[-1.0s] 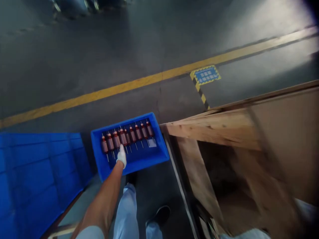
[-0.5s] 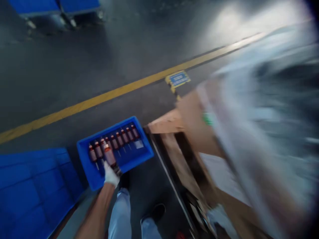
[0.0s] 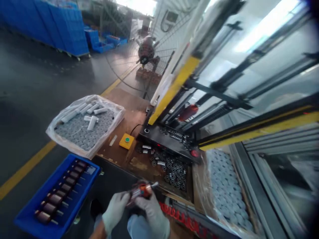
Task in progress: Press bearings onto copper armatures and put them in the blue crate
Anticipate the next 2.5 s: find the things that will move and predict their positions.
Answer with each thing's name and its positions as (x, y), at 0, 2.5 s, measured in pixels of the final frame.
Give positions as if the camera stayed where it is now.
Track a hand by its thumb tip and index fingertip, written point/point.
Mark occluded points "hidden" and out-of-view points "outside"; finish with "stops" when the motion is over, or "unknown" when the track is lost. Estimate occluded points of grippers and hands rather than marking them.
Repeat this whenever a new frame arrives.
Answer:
copper armature: (140, 193) (161, 168)
right hand: (137, 199)/(138, 183) (189, 149)/(183, 150)

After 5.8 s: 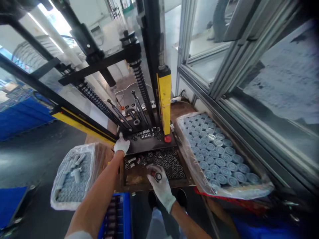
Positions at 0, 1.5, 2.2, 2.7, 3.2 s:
copper armature: (155, 175) (153, 172) (156, 173) (153, 167) (133, 121)
steel ball bearing: (159, 177) (156, 173) (160, 174) (152, 148) (142, 116)
right hand: (150, 174)/(149, 168) (146, 171)/(149, 167) (149, 174)/(151, 168) (147, 163)/(153, 163) (126, 118)/(133, 113)

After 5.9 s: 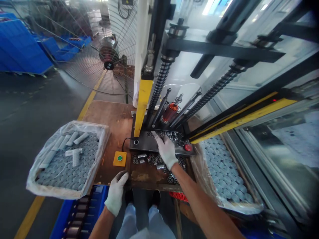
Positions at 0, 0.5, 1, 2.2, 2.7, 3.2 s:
small pale flat strip: hidden (124, 147) (116, 142) hidden hidden (109, 153)
left hand: (129, 173)/(129, 170) (125, 151)/(126, 152) (117, 153)/(118, 150) unknown

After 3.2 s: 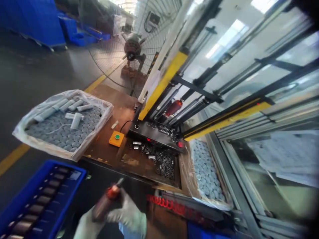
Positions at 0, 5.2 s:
copper armature: (106, 202) (168, 158)
left hand: (119, 199)/(114, 193) (156, 137)/(155, 129)
right hand: (113, 211)/(118, 184) (163, 154)/(165, 152)

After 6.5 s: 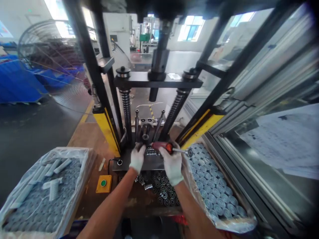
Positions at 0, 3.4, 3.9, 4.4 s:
copper armature: (162, 147) (144, 130) stops
copper armature: hidden (157, 217) (154, 207) (152, 198)
right hand: (161, 151)/(167, 145) (156, 216)/(155, 208) unknown

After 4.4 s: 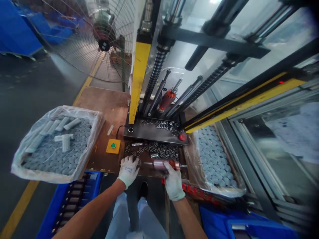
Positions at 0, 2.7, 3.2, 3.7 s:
copper armature: (167, 100) outside hidden hidden
copper armature: (164, 165) hidden hidden (145, 163)
right hand: (165, 162)/(167, 160) outside unknown

